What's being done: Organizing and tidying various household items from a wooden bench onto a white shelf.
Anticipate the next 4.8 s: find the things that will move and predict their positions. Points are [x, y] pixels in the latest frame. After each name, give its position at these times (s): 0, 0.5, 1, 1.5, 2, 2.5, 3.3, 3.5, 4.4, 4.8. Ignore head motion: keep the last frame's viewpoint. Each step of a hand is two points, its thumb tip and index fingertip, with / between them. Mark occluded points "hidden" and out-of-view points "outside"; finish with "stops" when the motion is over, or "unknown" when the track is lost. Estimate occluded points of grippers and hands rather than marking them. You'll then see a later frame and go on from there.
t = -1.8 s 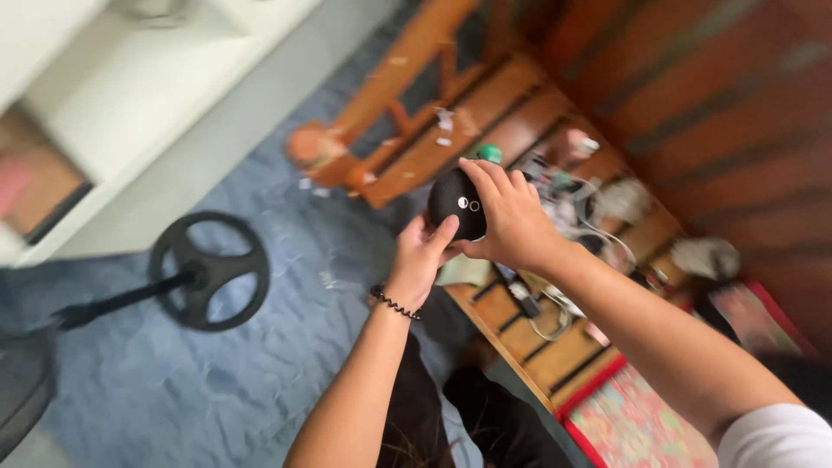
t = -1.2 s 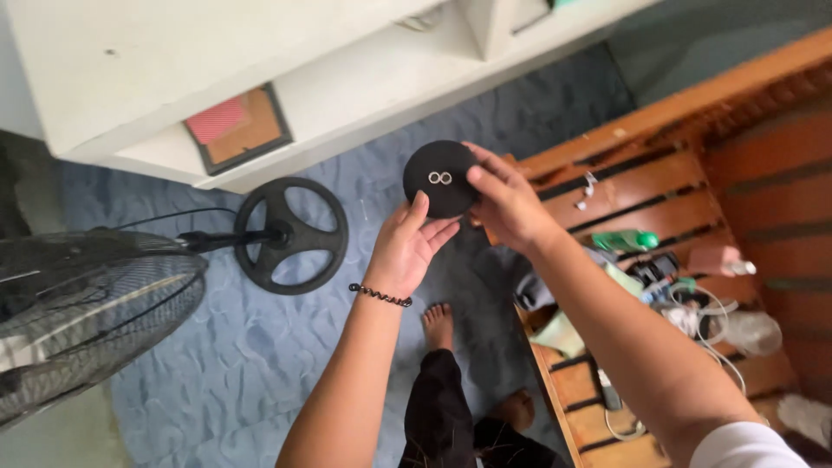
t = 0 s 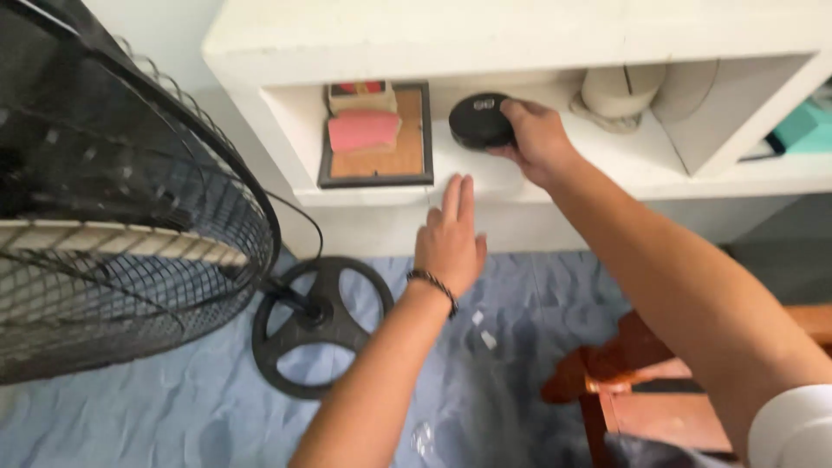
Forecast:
round black case: [482, 121] [467, 109] [462, 109] [458, 151] stops
left hand: [482, 243]/[464, 177] [485, 259]/[468, 192] [485, 260]/[469, 191] [475, 263]/[465, 192] [503, 358]/[500, 288] outside/[615, 451] outside outside outside outside
right hand: [505, 102]/[493, 103] [488, 85]/[483, 92] [489, 84]/[489, 106] [500, 89]/[499, 87] [608, 295]/[602, 269] outside outside outside outside outside

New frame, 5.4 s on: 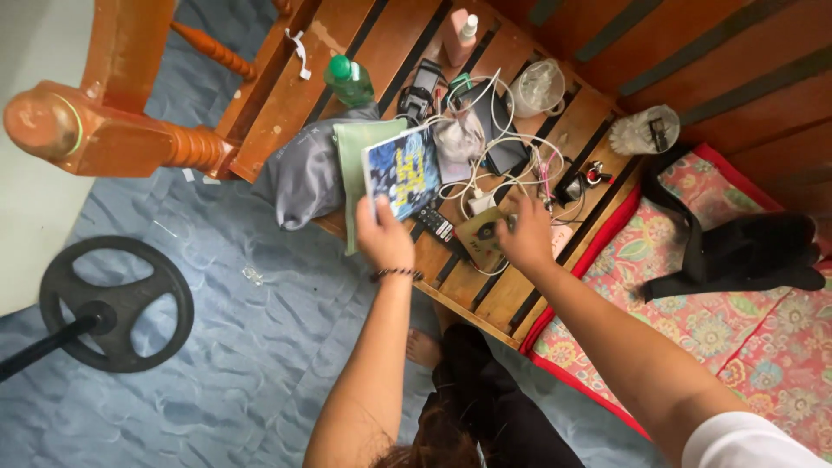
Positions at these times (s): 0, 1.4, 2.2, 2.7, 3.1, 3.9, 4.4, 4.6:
blue floral spiral notebook: [402, 174] [263, 283] [194, 337] [202, 302] [189, 289] outside outside outside
olive square case with black emblem: [485, 237] [493, 183] stops
left hand: [382, 198]/[381, 200] [309, 281]/[295, 264] [255, 305]/[246, 276] [258, 283]/[250, 249] [240, 282]/[232, 249] [3, 280]/[32, 245] [6, 324]/[40, 295] [15, 324]/[49, 296]
right hand: [501, 224]/[515, 197] [365, 220]/[354, 211] [344, 233]/[331, 212] [358, 224]/[346, 195] [344, 221]/[333, 195] [28, 121]/[8, 89] outside outside

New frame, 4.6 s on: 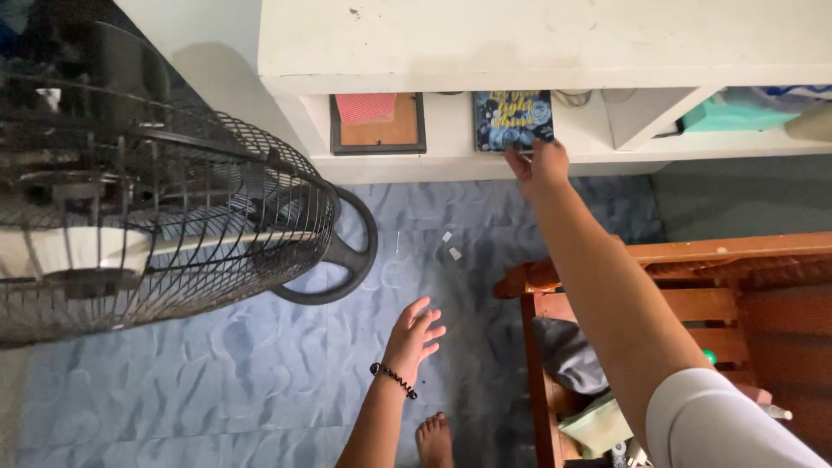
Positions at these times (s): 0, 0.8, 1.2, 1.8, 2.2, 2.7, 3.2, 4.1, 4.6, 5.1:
blue floral spiral notebook: [514, 118] [472, 107] stops
green plastic bottle: [709, 358] [709, 358] [709, 358] [709, 358] [709, 358] [709, 358] [709, 358] [709, 358] [709, 358] [623, 391]
left hand: [428, 311]/[427, 300] [488, 326]/[486, 314] [545, 395]/[547, 383] outside outside outside outside outside outside [660, 437]/[668, 414]
right hand: [534, 140]/[533, 133] [525, 225]/[540, 190] [597, 428]/[611, 401] outside outside outside outside outside outside outside

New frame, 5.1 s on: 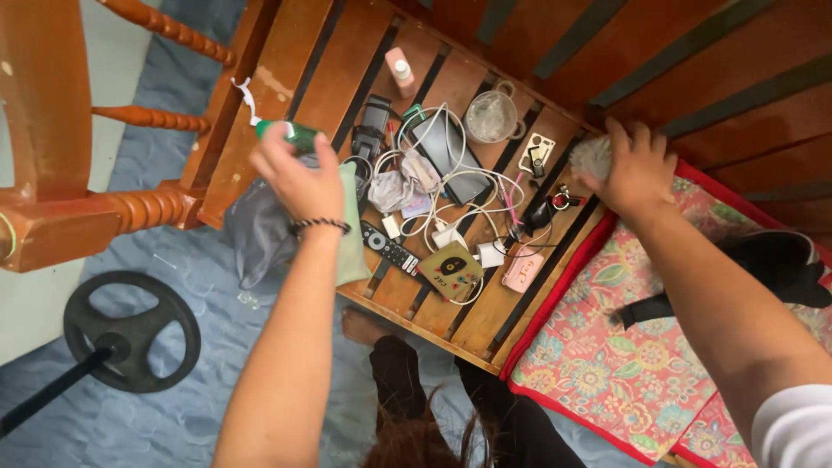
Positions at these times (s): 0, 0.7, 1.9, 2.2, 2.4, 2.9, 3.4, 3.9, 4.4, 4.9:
green plastic bottle: [291, 137] [295, 131] [242, 284] [180, 311] [39, 417] hidden hidden hidden outside hidden
clear cotton swab container: [593, 160] [473, 117] [196, 189] [110, 216] outside hidden hidden hidden hidden hidden
pink spray bottle: [400, 72] [400, 72] [362, 68] [297, 83] [204, 105] hidden hidden hidden hidden hidden
left hand: [320, 141]/[284, 122] [286, 127]/[257, 121] [261, 210]/[180, 165] [199, 234]/[104, 195] [40, 314]/outside unknown
right hand: [578, 178]/[608, 120] [488, 152]/[509, 59] [366, 61]/[366, 54] [314, 66]/[308, 48] [198, 45]/outside unknown

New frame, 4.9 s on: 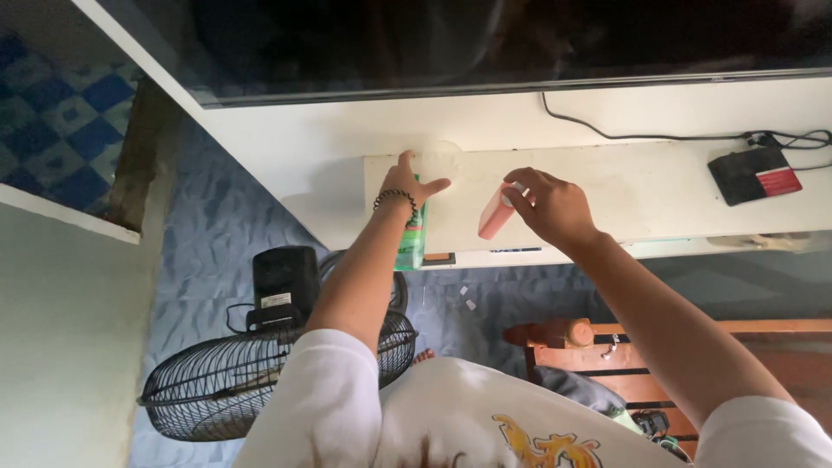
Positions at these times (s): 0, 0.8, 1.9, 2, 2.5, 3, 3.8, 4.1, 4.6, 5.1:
green plastic bottle: [412, 231] [379, 142] [401, 146] [404, 146] [398, 150] [382, 142] [382, 142] hidden hidden hidden
clear cotton swab container: [441, 164] hidden [456, 155] [458, 155] [439, 156] stops
pink spray bottle: [499, 211] [416, 173] [422, 160] stops
left hand: [449, 186]/[407, 154] [399, 119]/[383, 120] [428, 162]/[396, 126] [423, 165]/[401, 132] [423, 171]/[394, 135] [397, 180]/[351, 164] [519, 307]/[493, 267] [553, 394]/[546, 348] outside/[547, 453] outside
right hand: [508, 191]/[510, 179] [414, 163]/[423, 154] [447, 191]/[462, 146] [456, 194]/[468, 147] [459, 187]/[455, 154] [463, 200]/[477, 154] [602, 420]/[637, 391] outside outside outside

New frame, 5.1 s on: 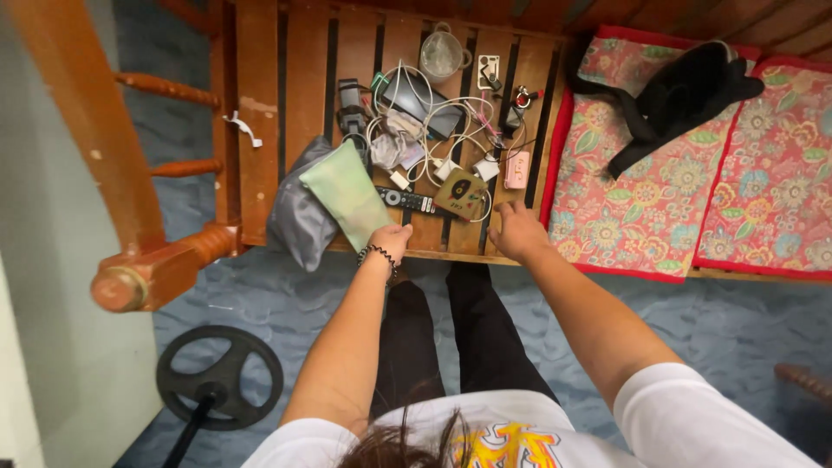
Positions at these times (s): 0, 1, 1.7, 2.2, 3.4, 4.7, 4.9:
black remote control: [406, 200] [396, 214] [402, 168] [388, 189] outside outside outside
left hand: [413, 224]/[410, 231] [411, 208]/[384, 224] [416, 158]/[406, 163] [396, 180]/[392, 188] outside outside outside
right hand: [489, 229]/[496, 205] [447, 200]/[446, 175] [428, 185]/[425, 161] [422, 215]/[416, 181] outside outside outside

